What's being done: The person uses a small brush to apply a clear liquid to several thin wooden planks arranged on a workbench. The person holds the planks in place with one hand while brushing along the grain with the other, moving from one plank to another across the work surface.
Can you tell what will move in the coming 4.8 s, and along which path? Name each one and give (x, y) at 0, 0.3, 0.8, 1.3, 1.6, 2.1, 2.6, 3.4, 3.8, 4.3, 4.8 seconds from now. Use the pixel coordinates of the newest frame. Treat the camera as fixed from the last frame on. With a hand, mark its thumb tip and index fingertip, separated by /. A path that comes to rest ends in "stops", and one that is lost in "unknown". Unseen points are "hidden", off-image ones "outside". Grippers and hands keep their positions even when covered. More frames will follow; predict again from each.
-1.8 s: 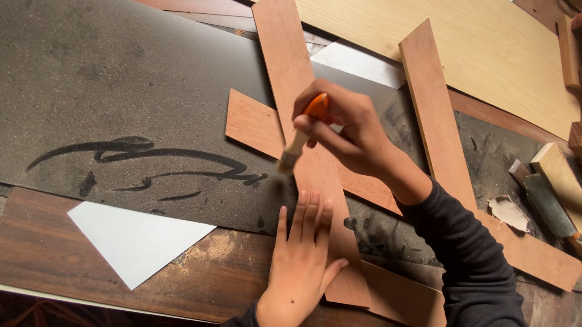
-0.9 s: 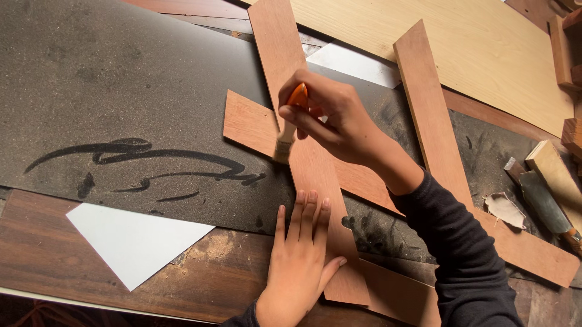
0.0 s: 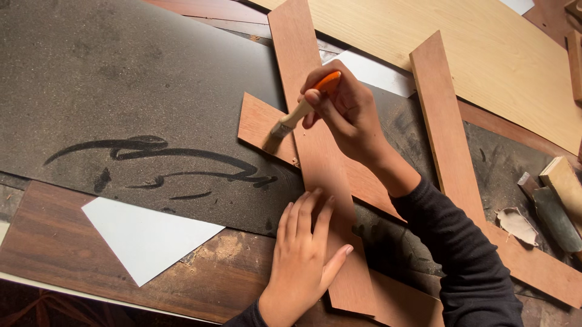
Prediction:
small paintbrush with orange-tipped handle: (301, 110) (283, 77) (272, 93) (308, 127) (302, 103) (321, 103) (349, 100) (426, 195) (413, 282) (408, 289) (399, 311)
left hand: (350, 249)/(327, 199) (346, 246)/(326, 195) (344, 247)/(325, 200) (345, 249)/(326, 200) (347, 248)/(326, 197) (348, 249)/(327, 196) (346, 251)/(327, 197) (339, 260)/(329, 206) (340, 268)/(331, 211) (334, 271)/(334, 215) (330, 258)/(327, 215)
right hand: (309, 94)/(306, 91) (295, 72)/(293, 61) (287, 85)/(283, 77) (323, 105)/(319, 103) (319, 92)/(316, 84) (334, 94)/(333, 86) (372, 91)/(366, 83) (452, 199)/(449, 186) (431, 272)/(428, 265) (425, 279)/(418, 270) (424, 302)/(418, 290)

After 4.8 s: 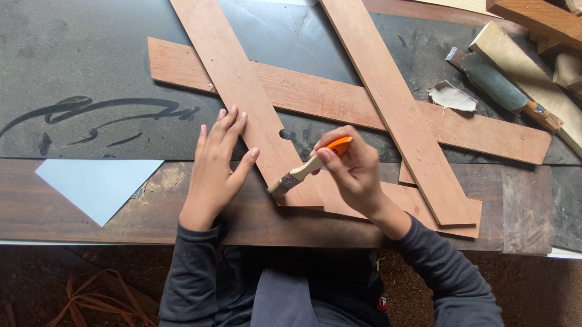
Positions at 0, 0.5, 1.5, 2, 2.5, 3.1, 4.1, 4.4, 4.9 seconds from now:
small paintbrush with orange-tipped handle: (310, 166) (345, 118) (361, 192) (368, 183) (367, 167) (348, 181) (345, 171) (357, 154) (358, 133)
left hand: (257, 151)/(242, 114) (286, 195)/(245, 143) (298, 203)/(254, 164) (296, 204)/(256, 163) (297, 204)/(256, 164) (298, 204)/(253, 163) (297, 203)/(245, 163) (297, 204)/(251, 162) (299, 201)/(242, 163)
right hand: (326, 150)/(324, 145) (365, 109)/(363, 103) (387, 181)/(382, 179) (399, 177)/(392, 174) (394, 166)/(387, 163) (371, 169)/(366, 168) (369, 162)/(365, 160) (384, 154)/(378, 151) (382, 137)/(378, 131)

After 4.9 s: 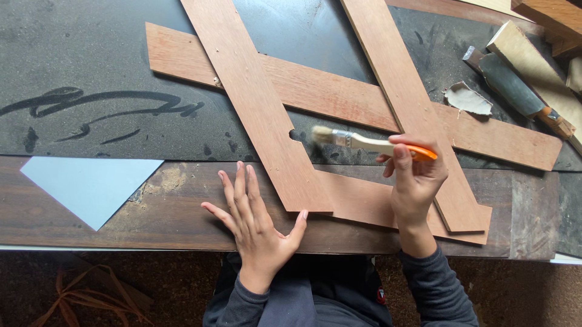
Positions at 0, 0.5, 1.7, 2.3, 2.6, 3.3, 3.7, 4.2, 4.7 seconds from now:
small paintbrush with orange-tipped handle: (373, 144) (350, 191) (346, 152) (331, 161) (353, 126) (341, 117) (312, 133) (322, 128) (329, 70)
left hand: (306, 213)/(247, 171) (306, 216)/(249, 173) (307, 215)/(249, 173) (307, 214)/(249, 172) (305, 214)/(248, 171) (306, 214)/(251, 169) (305, 212)/(253, 168) (305, 213)/(256, 167) (305, 214)/(260, 167)
right hand: (400, 151)/(394, 143) (370, 186)/(367, 183) (359, 166)/(363, 151) (349, 157)/(346, 147) (366, 131)/(366, 122) (355, 124)/(354, 112) (328, 125)/(325, 120) (341, 111)/(338, 109) (346, 67)/(343, 62)

